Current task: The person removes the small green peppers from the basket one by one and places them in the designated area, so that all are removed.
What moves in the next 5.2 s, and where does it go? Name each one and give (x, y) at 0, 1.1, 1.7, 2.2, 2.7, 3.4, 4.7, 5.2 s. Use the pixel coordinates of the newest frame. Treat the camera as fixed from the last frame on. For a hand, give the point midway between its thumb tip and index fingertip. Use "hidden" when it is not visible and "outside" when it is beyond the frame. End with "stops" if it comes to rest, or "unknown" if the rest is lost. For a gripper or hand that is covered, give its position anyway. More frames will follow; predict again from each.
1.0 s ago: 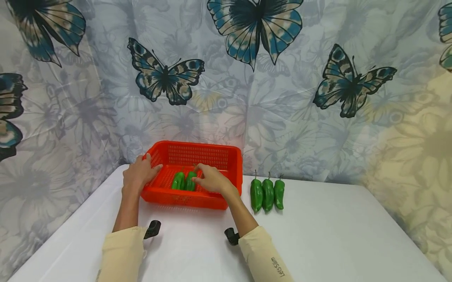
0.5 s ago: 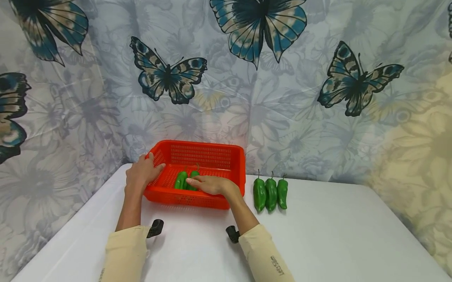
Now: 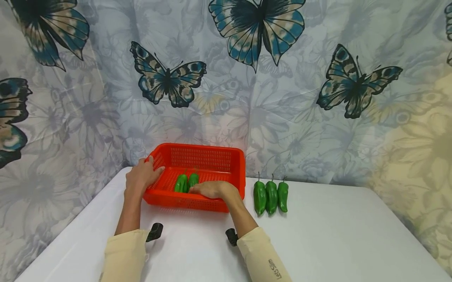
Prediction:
green pepper: (194, 183) (201, 183) (202, 184) (199, 179) (204, 169) (221, 158) (267, 150) (282, 160)
right hand: (197, 190) (200, 193) (207, 192) (210, 184) (213, 170) (231, 164) (277, 153) (293, 166)

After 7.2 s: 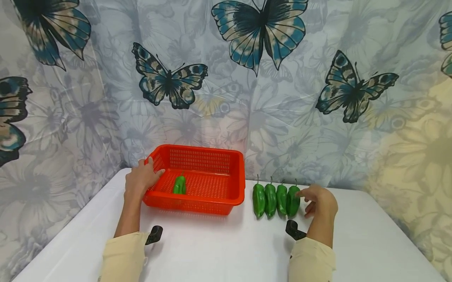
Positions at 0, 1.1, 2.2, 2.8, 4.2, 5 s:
green pepper: (180, 186) (180, 186) (179, 185) (179, 185) (194, 170) (212, 159)
right hand: (308, 198) (231, 168) (187, 190) (178, 188) (203, 175) (220, 165)

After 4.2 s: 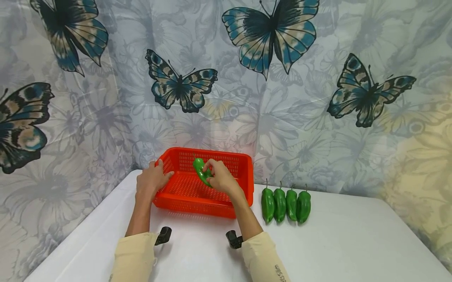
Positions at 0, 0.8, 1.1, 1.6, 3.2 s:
green pepper: (203, 172) (221, 162) (237, 158) (274, 158) hidden
right hand: (212, 177) (229, 168) (244, 164) (281, 165) unknown

